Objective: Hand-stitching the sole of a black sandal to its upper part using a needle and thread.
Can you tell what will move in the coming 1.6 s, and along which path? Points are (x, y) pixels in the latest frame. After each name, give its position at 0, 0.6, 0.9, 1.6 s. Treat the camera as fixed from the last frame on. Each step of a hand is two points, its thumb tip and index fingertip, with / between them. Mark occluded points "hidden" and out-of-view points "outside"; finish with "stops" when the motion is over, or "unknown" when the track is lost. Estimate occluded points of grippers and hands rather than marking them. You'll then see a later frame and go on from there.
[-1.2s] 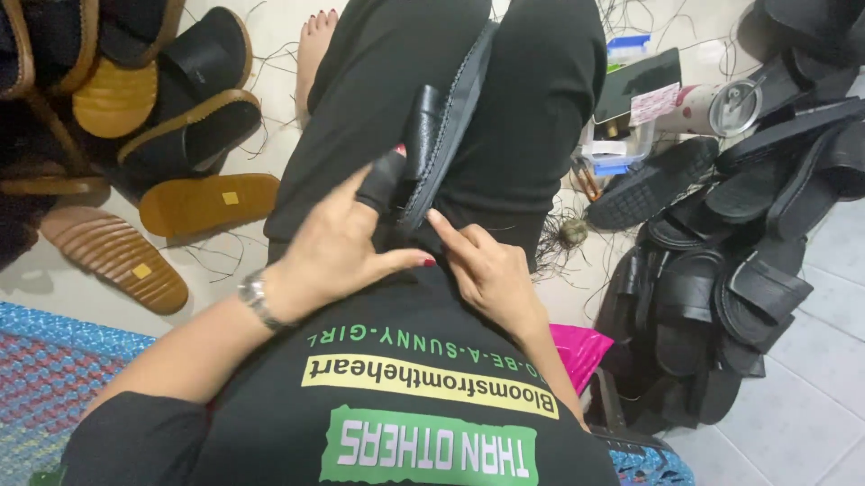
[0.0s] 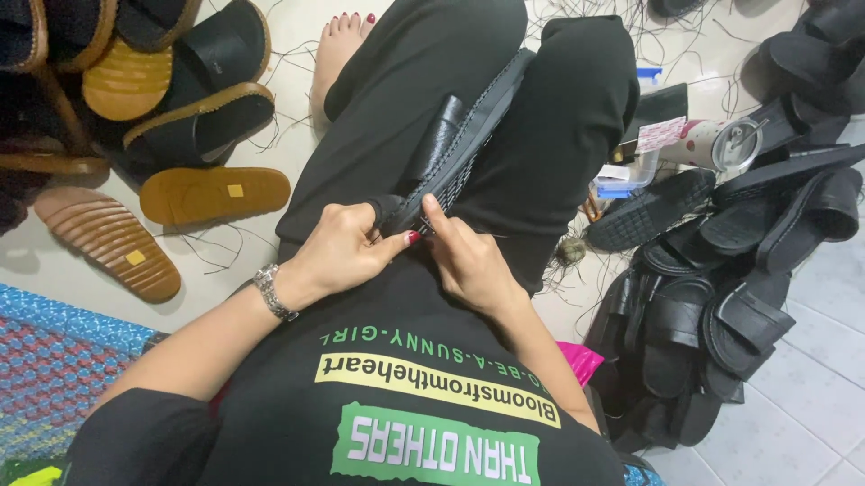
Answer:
left hand: (404, 235)/(382, 251) (402, 242)/(379, 248) (394, 242)/(374, 236) (395, 233)/(384, 220)
right hand: (438, 241)/(424, 195) (434, 229)/(417, 191) (426, 226)/(419, 185) (428, 232)/(432, 195)

